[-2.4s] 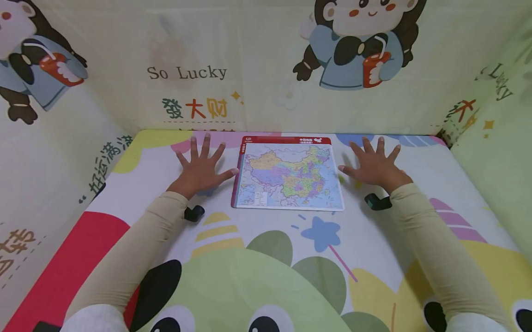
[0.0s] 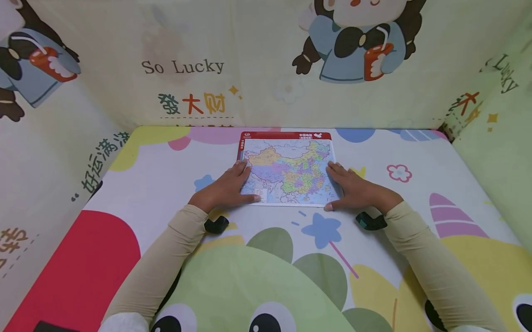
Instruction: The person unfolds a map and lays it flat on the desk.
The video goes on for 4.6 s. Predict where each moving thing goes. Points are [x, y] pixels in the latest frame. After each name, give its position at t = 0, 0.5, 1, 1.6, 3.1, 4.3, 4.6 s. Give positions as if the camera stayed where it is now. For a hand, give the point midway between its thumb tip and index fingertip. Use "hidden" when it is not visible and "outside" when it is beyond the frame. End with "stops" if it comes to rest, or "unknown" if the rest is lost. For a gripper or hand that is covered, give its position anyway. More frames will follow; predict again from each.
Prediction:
right hand: [327, 188] [327, 187] [329, 184] [331, 182] [331, 176] [328, 184] [328, 184]

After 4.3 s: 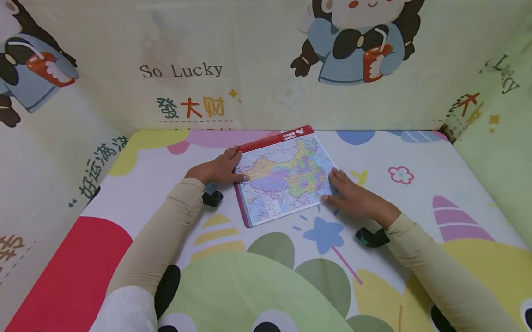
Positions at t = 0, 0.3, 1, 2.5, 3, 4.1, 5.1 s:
left hand: [244, 165] [243, 165] [242, 168] [242, 184] [244, 188] [242, 197] [242, 205]

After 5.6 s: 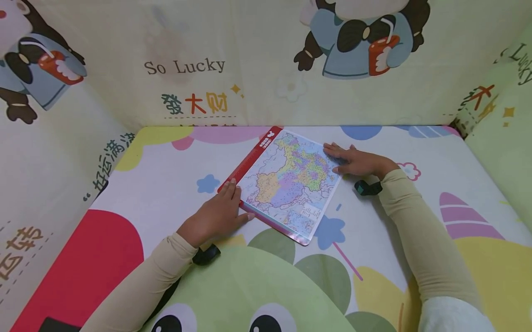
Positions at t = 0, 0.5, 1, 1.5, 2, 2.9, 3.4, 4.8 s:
right hand: [330, 160] [330, 159] [334, 157] [341, 163] [339, 163] [336, 162] [334, 159] [328, 152]

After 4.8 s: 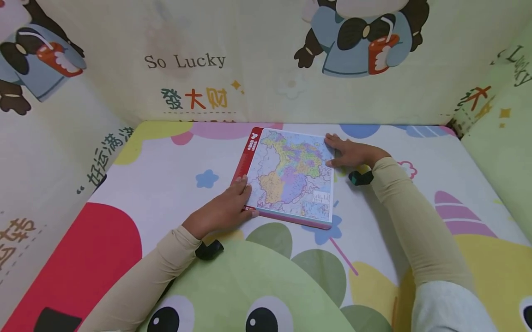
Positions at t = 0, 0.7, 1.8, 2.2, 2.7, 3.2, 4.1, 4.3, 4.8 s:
left hand: [252, 201] [254, 203] [255, 202] [256, 202] [255, 202] [257, 202] [244, 190] [243, 191] [244, 196]
right hand: [327, 150] [325, 147] [322, 143] [321, 142] [320, 142] [320, 141] [313, 140] [308, 151] [301, 178]

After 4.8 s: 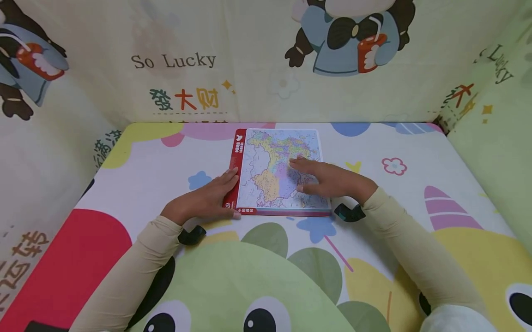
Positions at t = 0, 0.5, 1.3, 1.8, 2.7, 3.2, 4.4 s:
right hand: [295, 177] [281, 202] [276, 208] [277, 206] [279, 201] [276, 205] [255, 205]

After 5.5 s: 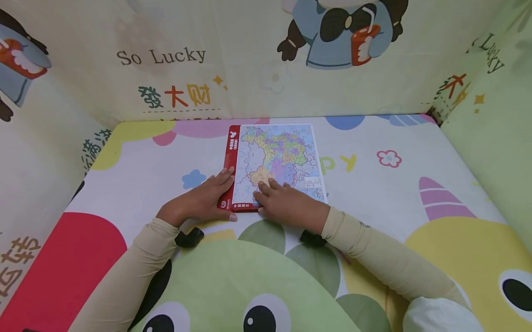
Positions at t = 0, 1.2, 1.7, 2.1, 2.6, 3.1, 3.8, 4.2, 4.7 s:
folded map with red border: [272, 167] [273, 166] [273, 167] [273, 167] [273, 166] [275, 164] [276, 162] [281, 161] [283, 160]
right hand: [256, 204] [265, 195] [266, 193] [268, 191] [273, 189] [277, 188] [289, 183] [303, 182] [314, 180]

